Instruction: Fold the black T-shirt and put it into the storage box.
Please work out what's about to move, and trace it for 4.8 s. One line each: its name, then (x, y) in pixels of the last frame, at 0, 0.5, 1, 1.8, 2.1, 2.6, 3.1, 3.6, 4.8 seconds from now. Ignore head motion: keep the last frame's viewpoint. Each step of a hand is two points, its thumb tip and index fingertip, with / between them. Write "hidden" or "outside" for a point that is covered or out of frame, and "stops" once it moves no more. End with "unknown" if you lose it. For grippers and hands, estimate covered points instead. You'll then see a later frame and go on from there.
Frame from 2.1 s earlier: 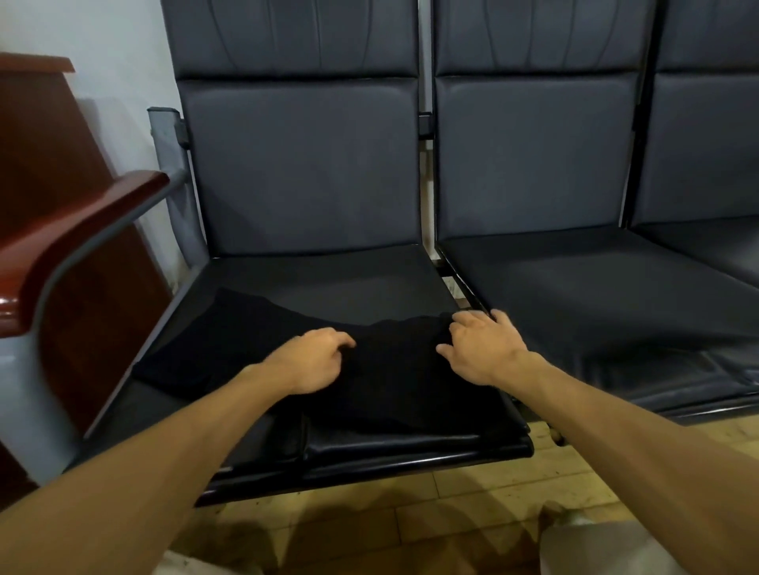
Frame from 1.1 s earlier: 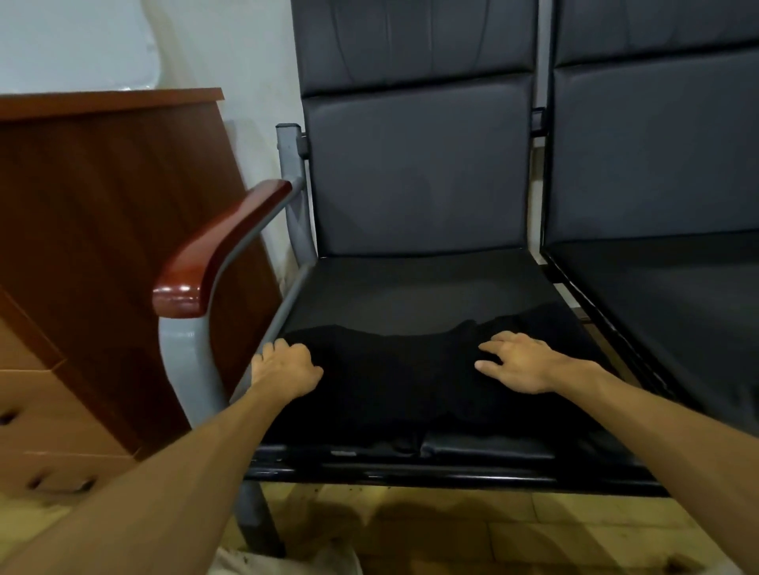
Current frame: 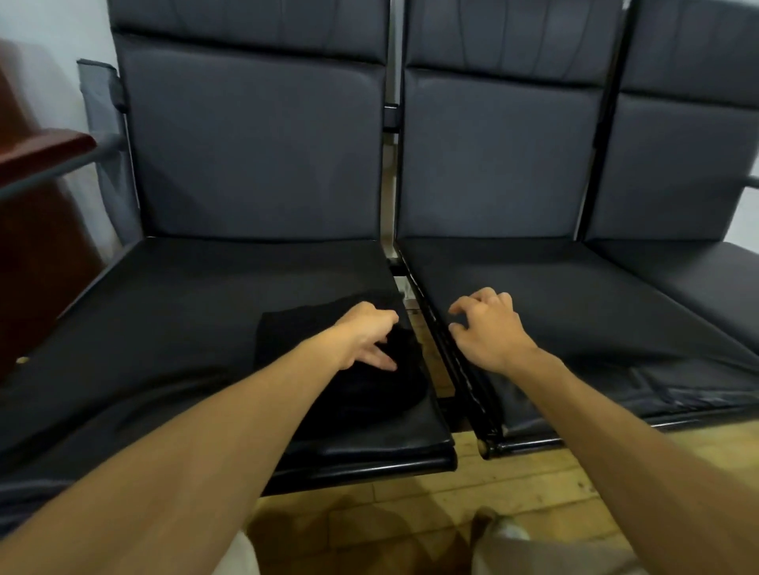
black T-shirt: (344, 370) (356, 359) (348, 332) (342, 361) (320, 375) (294, 376) (302, 375) (324, 350) outside
left hand: (393, 317)/(381, 311) (347, 362)/(342, 355) (267, 347)/(281, 335) (296, 383)/(311, 367) (257, 386)/(276, 383) (209, 364)/(161, 351) (219, 342)/(207, 340) (214, 285)/(213, 269) unknown
right hand: (451, 320)/(450, 305) (411, 330)/(429, 352) (390, 296)/(387, 291) (382, 333)/(389, 336) (324, 343)/(329, 320) (326, 352)/(369, 321) (320, 332)/(333, 340) (327, 324)/(353, 325) unknown

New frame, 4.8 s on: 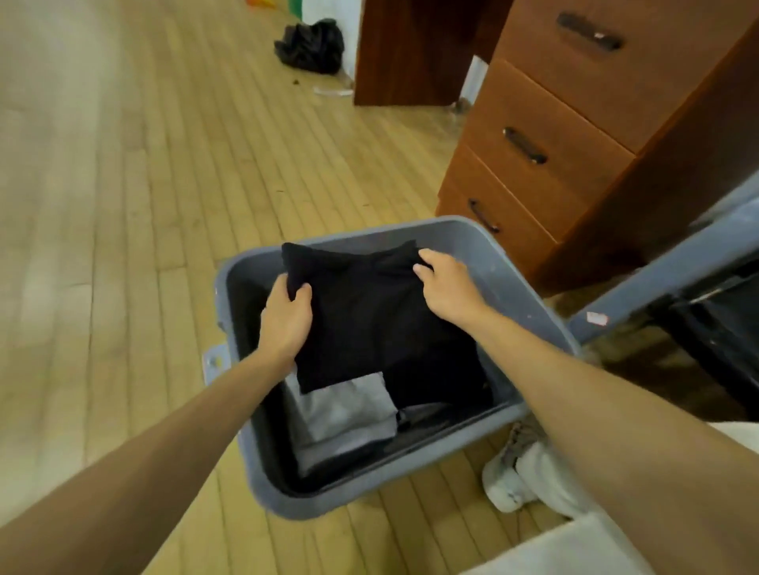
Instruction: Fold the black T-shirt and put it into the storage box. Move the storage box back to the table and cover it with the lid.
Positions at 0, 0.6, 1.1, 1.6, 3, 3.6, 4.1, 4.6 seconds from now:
black T-shirt: (374, 320) (375, 370) stops
grey plastic storage box: (385, 368) (385, 368) (385, 368) (385, 368) (398, 350) (392, 308) outside outside
left hand: (304, 281)/(312, 269) (369, 308)/(362, 291) (570, 250)/(584, 251) (544, 261)/(553, 262) (259, 419)/(245, 445) (212, 350)/(199, 390) unknown
right hand: (416, 264)/(419, 248) (450, 300)/(441, 307) (705, 259)/(682, 245) (611, 252)/(600, 249) (521, 323)/(539, 331) (553, 242)/(565, 245) outside outside

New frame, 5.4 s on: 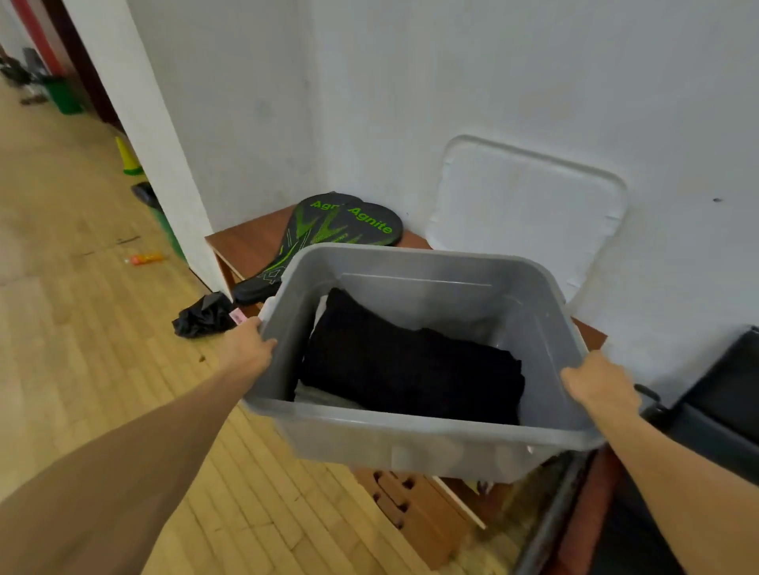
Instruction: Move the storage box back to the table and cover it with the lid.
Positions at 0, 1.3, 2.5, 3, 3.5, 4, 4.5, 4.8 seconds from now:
grey plastic storage box: (421, 358) (432, 273) (396, 325) stops
white plastic box lid: (528, 213) (528, 213) (528, 213) (512, 220) (507, 182) (492, 168) (447, 208) (434, 230)
left hand: (275, 336)/(264, 334) (355, 223)/(350, 220) (483, 147)/(484, 144) (497, 138)/(497, 148) (495, 99)/(479, 114) (450, 101)/(446, 119) (387, 186)/(393, 181) (365, 228)/(370, 220)
right hand: (569, 372)/(586, 372) (520, 310)/(545, 318) (530, 170)/(545, 159) (539, 156)/(553, 167) (541, 127)/(549, 148) (512, 122)/(528, 136) (427, 209)/(450, 209) (400, 255)/(424, 252)

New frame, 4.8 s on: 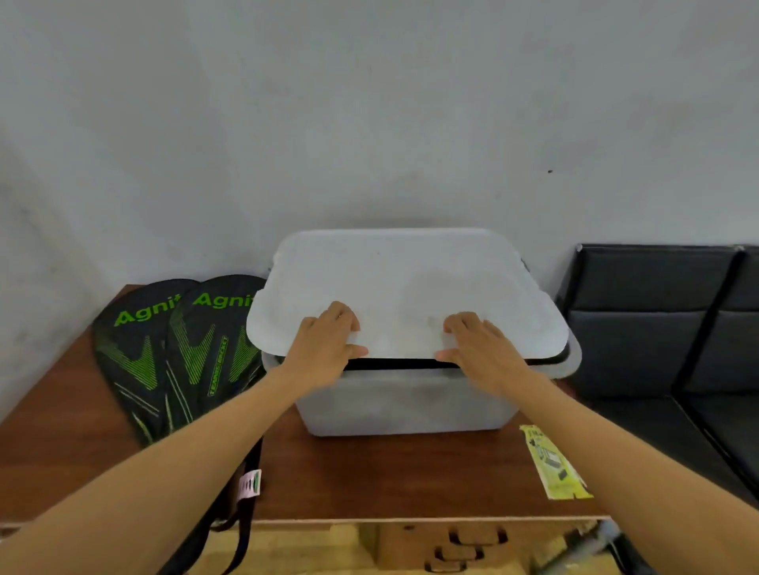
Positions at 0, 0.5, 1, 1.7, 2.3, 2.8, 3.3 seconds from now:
white plastic box lid: (406, 293) (424, 309) (425, 310) (420, 311) (419, 312) (423, 314) (409, 317)
left hand: (366, 343)/(357, 328) (380, 377)/(370, 361) (363, 348)/(369, 348) (297, 299)/(281, 319) (285, 299)/(273, 282) (349, 299)/(345, 280) (463, 307)/(456, 286)
right hand: (437, 351)/(448, 330) (448, 365)/(465, 359) (451, 329)/(458, 345) (358, 302)/(364, 282) (355, 304)/(361, 284) (404, 301)/(398, 282) (532, 299)/(558, 309)

